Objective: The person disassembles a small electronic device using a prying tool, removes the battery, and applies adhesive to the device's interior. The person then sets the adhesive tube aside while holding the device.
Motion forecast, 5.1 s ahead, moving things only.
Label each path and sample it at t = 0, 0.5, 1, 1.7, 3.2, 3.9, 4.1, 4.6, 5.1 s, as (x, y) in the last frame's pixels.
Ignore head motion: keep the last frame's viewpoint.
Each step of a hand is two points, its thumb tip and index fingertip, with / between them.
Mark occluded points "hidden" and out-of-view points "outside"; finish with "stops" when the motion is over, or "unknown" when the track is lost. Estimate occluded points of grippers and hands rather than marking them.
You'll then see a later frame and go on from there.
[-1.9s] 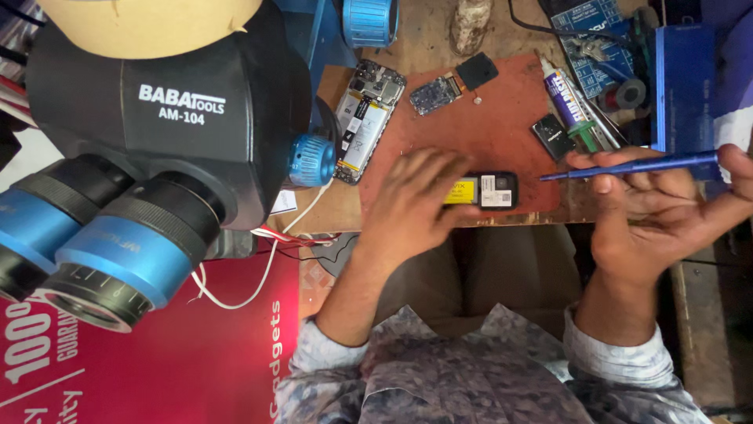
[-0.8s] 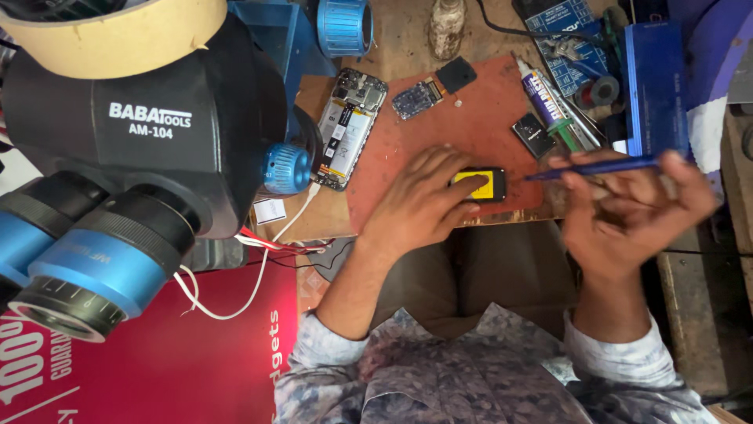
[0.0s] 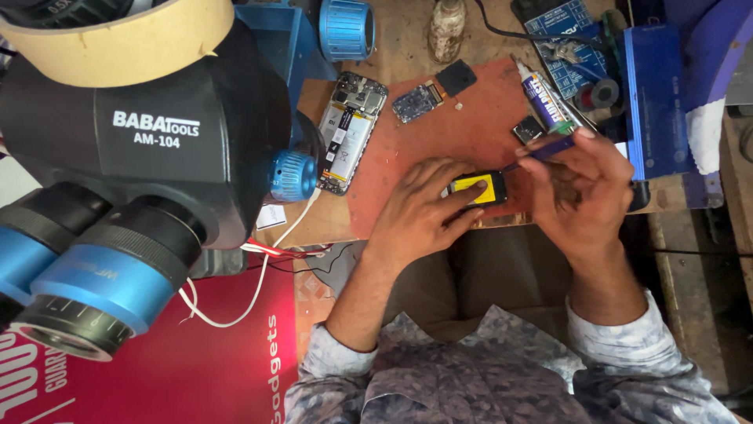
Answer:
blue precision screwdriver: (546, 151) (531, 138) (534, 132) (531, 151) (570, 173) (547, 181) (546, 182) (545, 177) (539, 181)
left hand: (478, 214)/(479, 189) (478, 213)/(479, 188) (477, 213)/(480, 188) (478, 213)/(479, 188) (407, 163)/(400, 155) (424, 178)/(419, 156) (484, 224)/(476, 186) (481, 211)/(479, 186) (480, 210)/(479, 184)
right hand: (532, 159)/(584, 132) (514, 156)/(546, 115) (518, 142)/(558, 99) (529, 168)/(551, 138) (546, 187)/(621, 151) (533, 191)/(586, 163) (531, 193)/(582, 168) (534, 182)/(576, 154) (515, 200)/(574, 162)

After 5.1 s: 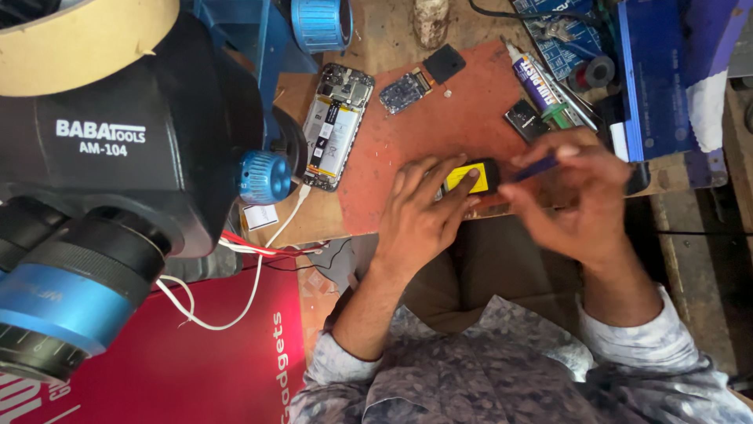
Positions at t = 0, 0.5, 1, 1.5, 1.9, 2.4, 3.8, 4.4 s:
small black keypad phone: (459, 180) (458, 180) (459, 180) (451, 182) (433, 183) (449, 181) (443, 177) (444, 174)
blue precision screwdriver: (533, 168) (528, 176) (552, 160) (598, 143) (655, 122) (509, 95) (475, 132) (475, 132)
left hand: (474, 202)/(472, 174) (474, 201)/(472, 175) (475, 200)/(473, 174) (496, 196)/(497, 186) (486, 189)/(492, 178) (369, 160)/(377, 137) (459, 194)/(419, 124) (463, 195)/(423, 123)
right hand: (509, 189)/(567, 147) (524, 198)/(554, 174) (532, 174)/(594, 135) (581, 150)/(660, 126) (627, 137)/(737, 117) (497, 107)/(503, 72) (482, 223)/(465, 188) (482, 222)/(460, 191)

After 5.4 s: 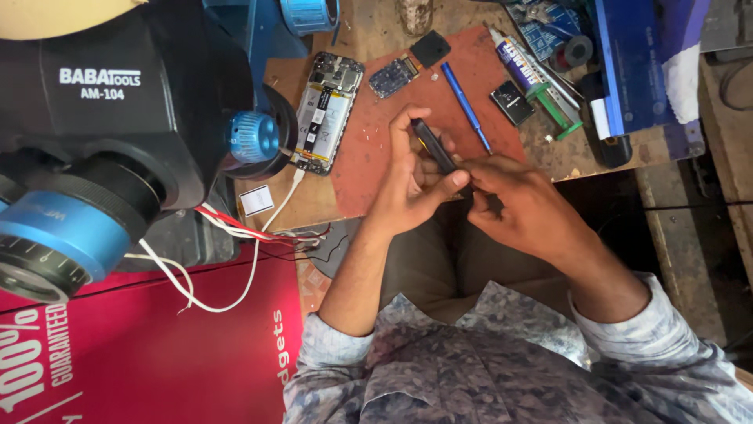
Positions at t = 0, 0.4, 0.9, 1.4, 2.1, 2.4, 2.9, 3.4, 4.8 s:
small black keypad phone: (439, 154) (450, 159) (457, 163) (452, 173) (445, 172) (423, 155) (421, 153) (419, 155) (431, 157)
silver metal tweezers: (560, 92) (560, 92) (560, 92) (560, 92) (560, 92) (561, 83) (561, 66) (563, 48) (552, 171)
left hand: (463, 177)/(426, 112) (474, 187)/(441, 120) (470, 203)/(451, 122) (479, 207)/(444, 129) (476, 203)/(434, 130) (458, 182)/(397, 116) (452, 178)/(393, 113) (448, 175)/(390, 115) (460, 172)/(407, 138)
right hand: (477, 210)/(456, 163) (478, 206)/(466, 171) (482, 202)/(477, 172) (480, 207)/(473, 178) (469, 185)/(464, 154) (569, 80)/(575, 71) (568, 82)/(577, 73) (569, 44)/(572, 36) (505, 158)/(533, 148)

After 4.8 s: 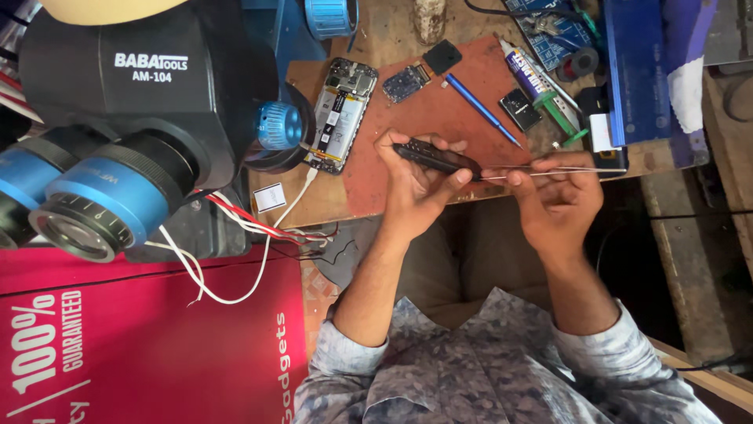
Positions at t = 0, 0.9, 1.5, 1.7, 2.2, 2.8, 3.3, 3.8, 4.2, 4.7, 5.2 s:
silver metal tweezers: (555, 172) (548, 168) (549, 171) (541, 210) (553, 176) (555, 180) (557, 181) (558, 190) (546, 207) (554, 192) (550, 194)
right hand: (510, 160)/(537, 150) (500, 162)/(523, 156) (507, 172)/(530, 168) (500, 180)/(518, 188) (515, 168)/(536, 166) (513, 165)/(534, 164) (517, 163)/(540, 157) (512, 169)/(535, 166) (501, 173)/(516, 180) (513, 171)/(537, 170) (505, 174)/(526, 172)

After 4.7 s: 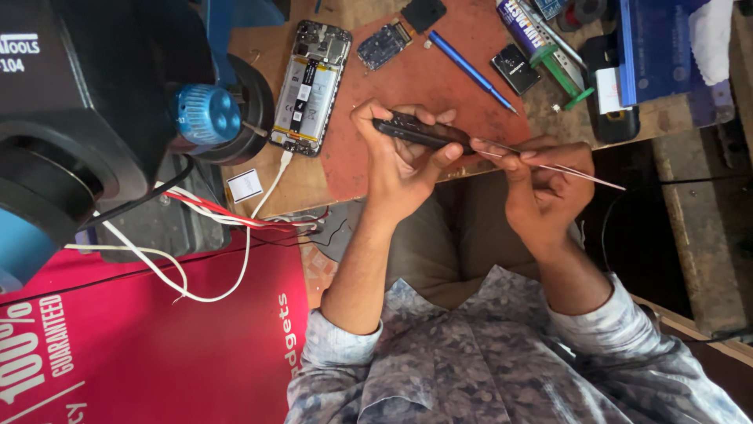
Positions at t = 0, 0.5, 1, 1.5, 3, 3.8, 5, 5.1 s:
small black keypad phone: (422, 133) (423, 132) (423, 134) (425, 133) (415, 127) (434, 134) (434, 122) (434, 122)
silver metal tweezers: (551, 166) (547, 170) (548, 153) (501, 177) (604, 135) (626, 146) (569, 158) (569, 158)
left hand: (457, 146)/(396, 110) (459, 149)/(399, 112) (458, 155)/(397, 118) (460, 146)/(399, 113) (436, 139)/(376, 96) (431, 140)/(391, 95) (456, 133)/(407, 101) (457, 132)/(406, 101)
right hand: (507, 143)/(534, 140) (498, 146)/(522, 143) (494, 138)/(510, 138) (480, 154)/(491, 169) (566, 132)/(597, 115) (574, 141)/(606, 122) (519, 151)/(548, 145) (518, 150)/(546, 147)

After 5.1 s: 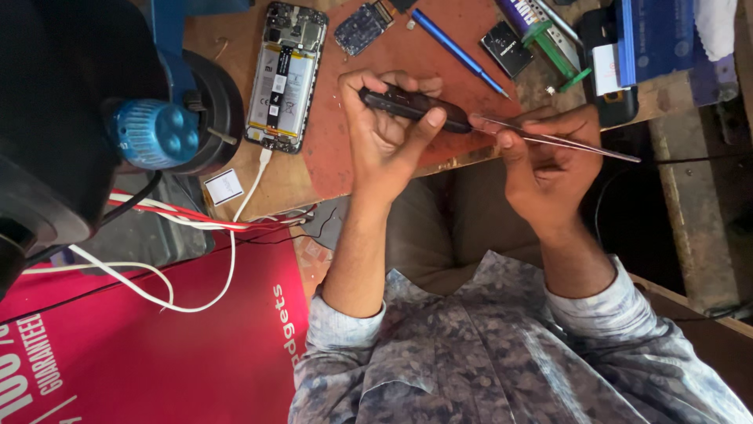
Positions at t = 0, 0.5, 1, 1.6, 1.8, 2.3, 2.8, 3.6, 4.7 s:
silver metal tweezers: (558, 140) (554, 144) (520, 185) (563, 140) (537, 184) (566, 123) (523, 190) (526, 181) (488, 185)
left hand: (440, 117)/(384, 86) (442, 119)/(387, 89) (449, 118)/(393, 91) (451, 122)/(393, 92) (450, 119)/(391, 90) (457, 123)/(397, 95) (456, 118)/(397, 96) (453, 123)/(396, 95) (451, 125)/(399, 98)
right hand: (504, 134)/(534, 129) (502, 136)/(532, 130) (490, 142)/(510, 151) (503, 126)/(529, 129) (498, 141)/(518, 149) (507, 126)/(534, 122) (485, 129)/(506, 142) (484, 125)/(498, 131) (460, 141)/(476, 139)

